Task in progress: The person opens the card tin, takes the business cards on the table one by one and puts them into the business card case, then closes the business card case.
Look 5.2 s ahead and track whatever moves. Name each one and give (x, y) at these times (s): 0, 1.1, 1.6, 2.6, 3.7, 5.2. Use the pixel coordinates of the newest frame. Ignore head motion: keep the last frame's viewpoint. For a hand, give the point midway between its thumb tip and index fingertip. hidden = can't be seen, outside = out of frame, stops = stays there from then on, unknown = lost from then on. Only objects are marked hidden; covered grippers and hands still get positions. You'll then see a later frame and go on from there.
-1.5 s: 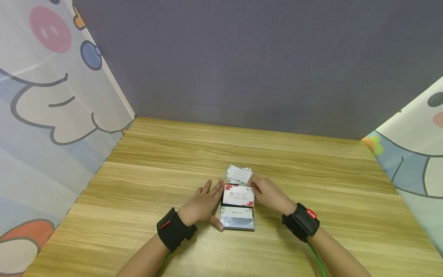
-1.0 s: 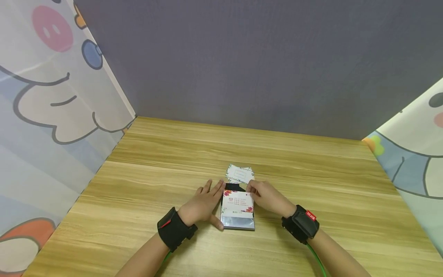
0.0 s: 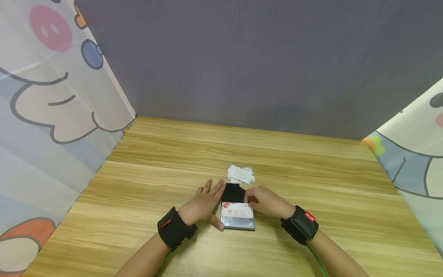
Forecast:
right hand: (249, 209) (243, 213) (246, 195) (251, 178) (250, 179) (257, 175)

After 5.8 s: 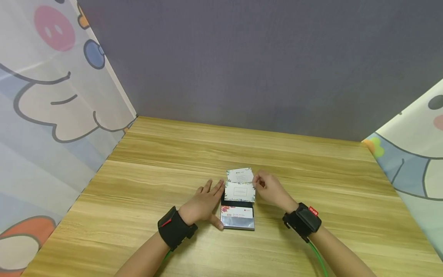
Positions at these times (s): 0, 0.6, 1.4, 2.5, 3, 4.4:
white business card with green leafy border: (239, 192) (238, 201) (237, 207) (238, 208) (236, 212) (237, 212)
right hand: (255, 188) (253, 197) (252, 203) (249, 203) (247, 209) (249, 184)

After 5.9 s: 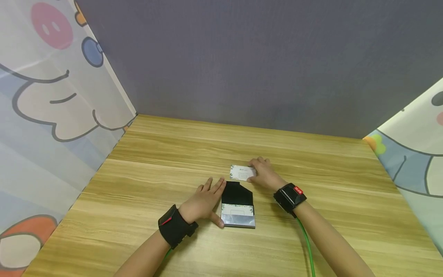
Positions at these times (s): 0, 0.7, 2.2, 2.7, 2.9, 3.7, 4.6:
white business card with leaves and black text: (243, 173) (245, 172) (240, 194) (239, 198) (238, 200) (238, 206) (237, 210)
right hand: (248, 175) (250, 174) (248, 191) (246, 196) (245, 197) (244, 203) (243, 211)

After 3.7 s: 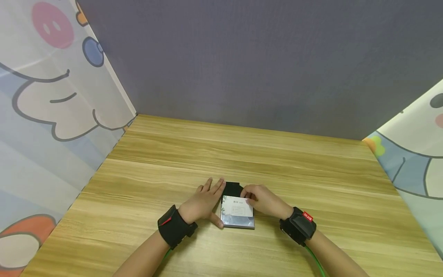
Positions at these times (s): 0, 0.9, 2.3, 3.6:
black and silver business card case: (237, 206) (237, 206) (237, 209) (238, 217)
right hand: (244, 204) (243, 212) (247, 199) (243, 225)

